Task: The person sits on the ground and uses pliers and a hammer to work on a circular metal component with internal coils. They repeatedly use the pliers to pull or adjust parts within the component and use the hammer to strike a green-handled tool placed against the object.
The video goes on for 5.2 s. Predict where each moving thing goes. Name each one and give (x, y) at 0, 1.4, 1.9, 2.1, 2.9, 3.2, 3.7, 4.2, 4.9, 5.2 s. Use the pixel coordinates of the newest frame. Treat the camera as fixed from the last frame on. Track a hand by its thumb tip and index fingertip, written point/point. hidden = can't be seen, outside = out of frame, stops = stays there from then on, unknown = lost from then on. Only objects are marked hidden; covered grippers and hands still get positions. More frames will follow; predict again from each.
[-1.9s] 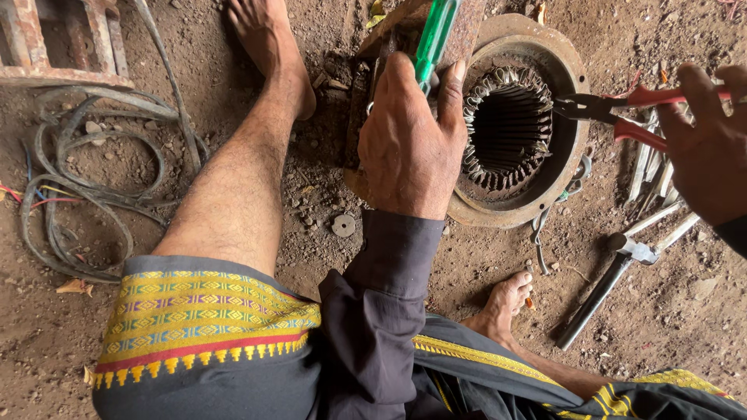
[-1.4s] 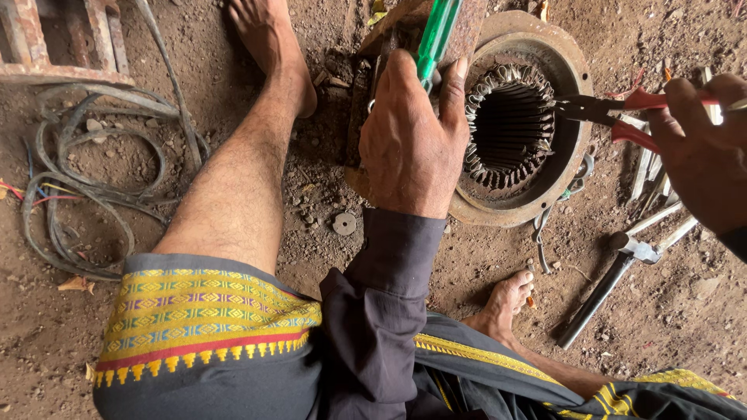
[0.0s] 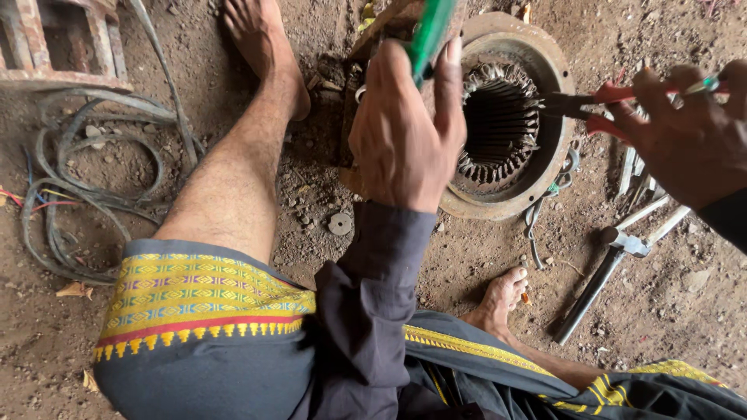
red-handled pliers: (589, 107) (595, 109) (603, 122) (608, 110) (606, 125) (630, 155) (570, 180) (575, 258) (552, 246) (554, 249)
green-handled screwdriver: (428, 37) (451, 53) (425, 91) (410, 91) (417, 51) (418, 42) (409, 37) (466, 133) (486, 87) (499, 92)
round motor stator housing: (493, 121) (492, 128) (485, 143) (485, 143) (488, 126) (490, 126) stops
left hand: (449, 58)/(412, 60) outside outside outside outside outside (420, 65)/(382, 57) (498, 141)/(463, 163) (508, 99)/(505, 81) (523, 106)/(519, 89)
right hand: (614, 130)/(619, 103) (665, 116)/(653, 81) (644, 118)/(644, 87) (656, 105)/(649, 77) (648, 146)/(640, 90) (640, 198)/(646, 174) (548, 219)/(573, 176) (554, 277)/(558, 258) (535, 269)/(537, 250) (540, 273)/(545, 259)

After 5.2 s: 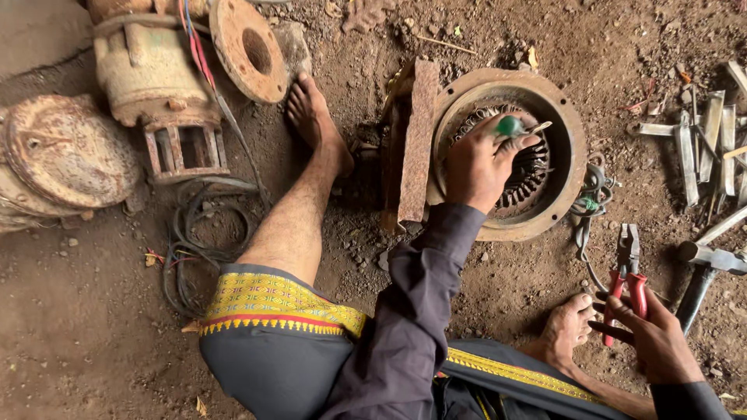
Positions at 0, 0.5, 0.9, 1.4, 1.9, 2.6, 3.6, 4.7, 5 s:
red-handled pliers: (628, 273) (629, 276) (628, 277) (624, 277) (630, 272) (722, 165) (710, 151) (604, 108) (599, 117)
green-handled screwdriver: (508, 128) (518, 127) (521, 131) (559, 105) (588, 93) (622, 101) (597, 89) (433, 48) (438, 44)
left hand: (531, 136)/(526, 122) (532, 137)/(525, 122) (541, 139)/(536, 126) (563, 125)/(556, 102) (580, 118)/(580, 90) (598, 119)/(594, 103) (591, 101)/(575, 91) (421, 83)/(404, 64) (427, 77)/(409, 66)
right hand: (615, 302)/(621, 286) (618, 304)/(627, 282) (617, 308)/(623, 285) (615, 308)/(621, 283) (626, 302)/(629, 283) (674, 178)/(692, 155) (664, 180)/(708, 139) (652, 101)/(621, 71) (644, 102)/(681, 74)

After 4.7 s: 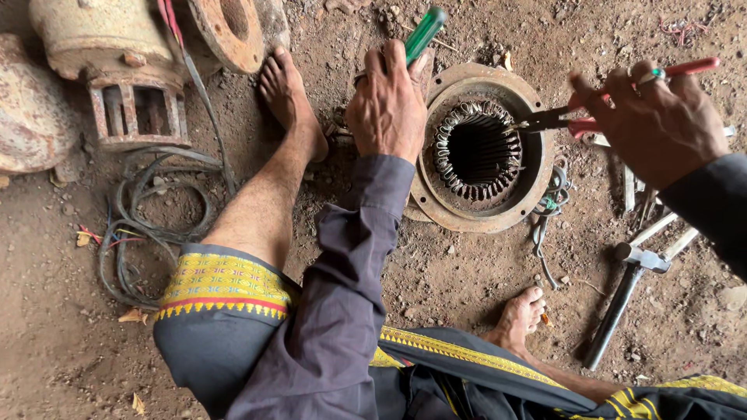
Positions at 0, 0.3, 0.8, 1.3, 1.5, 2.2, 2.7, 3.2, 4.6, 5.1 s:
red-handled pliers: (570, 115) (564, 124) (573, 130) (574, 128) (714, 68) outside (704, 237) (686, 256) (525, 173) (527, 169)
green-handled screwdriver: (421, 37) (426, 35) (428, 44) (421, 70) (418, 68) (482, 308) (482, 384) outside (436, 139) (422, 114)
thin pale slot wedge strip: (519, 125) (520, 125) (518, 135) (521, 135) (563, 114) outside (680, 188) stops
left hand: (406, 72)/(391, 50) (412, 66)/(396, 52) (412, 76)/(397, 64) (347, 57)/(323, 49) (301, 51)/(278, 45) (493, 329)/(467, 296) (478, 366)/(459, 350) (425, 147)/(401, 151) (451, 158)/(400, 171) (442, 136)/(387, 155)
right hand: (610, 114)/(587, 83) (603, 114)/(636, 92) (606, 126)/(633, 98) (594, 127)/(595, 101) (646, 96)/(648, 67) outside (676, 251)/(676, 242) (664, 265)/(660, 254) (522, 207)/(530, 180) (525, 187)/(535, 172)

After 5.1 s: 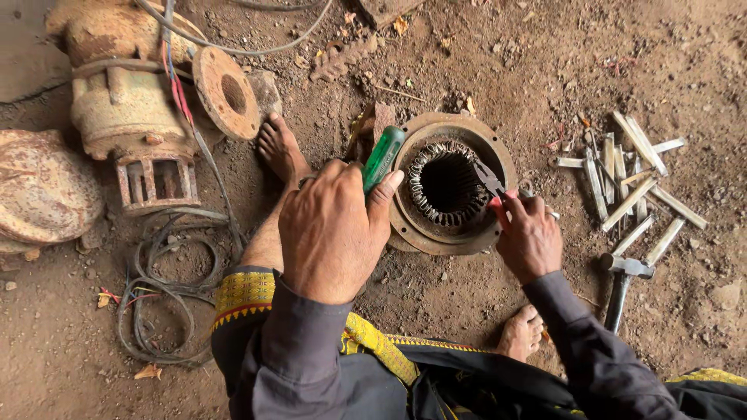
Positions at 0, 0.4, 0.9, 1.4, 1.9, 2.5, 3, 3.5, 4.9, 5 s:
red-handled pliers: (498, 195) (510, 181) (562, 160) (672, 215) (610, 280) (624, 268) (563, 263) (516, 193) (531, 167) (532, 170)
green-handled screwdriver: (382, 159) (371, 172) (373, 174) (380, 179) (373, 178) (385, 177) (391, 178) (378, 179) (363, 177) (360, 173)
left hand: (398, 174)/(359, 193) (381, 188)/(352, 205) (388, 187)/(352, 204) (396, 191)/(364, 209) (402, 194)/(394, 219) (417, 195)/(409, 217) (420, 190)/(415, 200) (405, 193)/(412, 200) (385, 180)/(358, 183) (379, 177)/(351, 175)
right hand: (499, 211)/(507, 196) (517, 200)/(520, 185) (592, 177)/(580, 154) (660, 262)/(654, 233) (564, 282)/(569, 275) (582, 274)/(577, 257) (542, 286)/(539, 273) (519, 230)/(522, 202) (509, 176)/(509, 172) (510, 181)/(511, 179)

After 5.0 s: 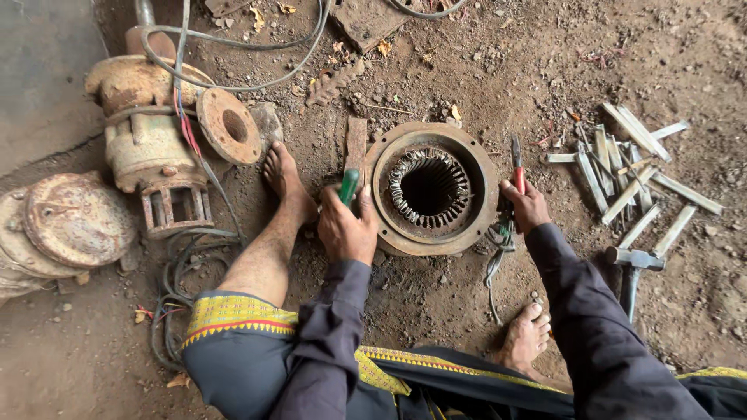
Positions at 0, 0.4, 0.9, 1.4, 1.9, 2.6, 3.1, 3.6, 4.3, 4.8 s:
red-handled pliers: (518, 169) (510, 253) (508, 219) (483, 234) (558, 249) (543, 236) stops
green-handled screwdriver: (348, 187) (338, 150) (334, 150) (336, 148) (329, 144) (344, 133) (344, 134) (346, 135) stops
metal hammer: (630, 289) (630, 289) (630, 289) (630, 289) (630, 289) (627, 269) (554, 210) (692, 188) (579, 171) (619, 164)
round motor stator housing: (428, 188) (422, 210) (427, 210) (428, 208) (424, 205) (429, 198) stops
left hand: (365, 188)/(340, 189) (353, 156)/(336, 150) (349, 145)/(337, 166) (350, 143)/(337, 162) (351, 138)/(329, 162) (353, 129)/(343, 149) (354, 135)/(346, 145) (356, 135)/(346, 148) (359, 137)/(349, 150) (358, 142)/(350, 150)
right hand: (504, 182)/(507, 179) (492, 267)/(489, 274) (517, 254)/(520, 234) (483, 280)/(495, 269) (577, 267)/(587, 264) (610, 260)/(605, 272) (533, 263)/(529, 267) (605, 253)/(584, 250) (541, 232)/(534, 240) (592, 246)/(564, 258)

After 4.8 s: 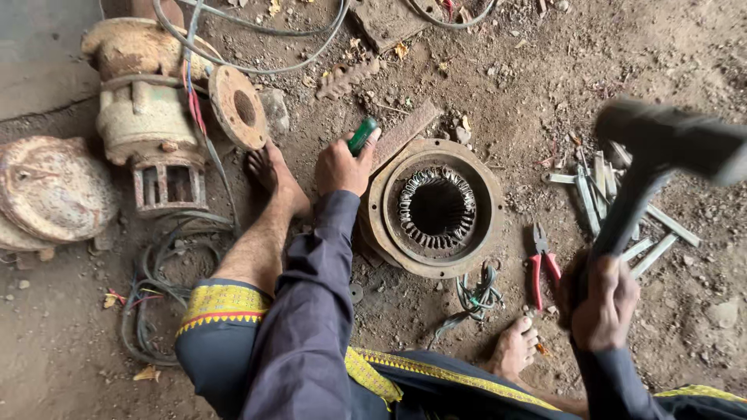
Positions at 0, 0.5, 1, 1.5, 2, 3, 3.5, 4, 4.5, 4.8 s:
green-handled screwdriver: (362, 135) (363, 136) (362, 135) (356, 136) (355, 137) (345, 139) stops
metal hammer: (636, 192) (531, 235) (495, 235) (492, 242) (614, 257) (636, 340) stops
right hand: (597, 268)/(566, 277) (539, 285)/(520, 295) (506, 282)/(496, 298) (504, 287)/(496, 296) (601, 304)/(590, 314) (463, 296)/(478, 279) (480, 263)/(491, 248) (497, 202)/(502, 191) (503, 275)/(505, 269) (502, 289)/(501, 283)

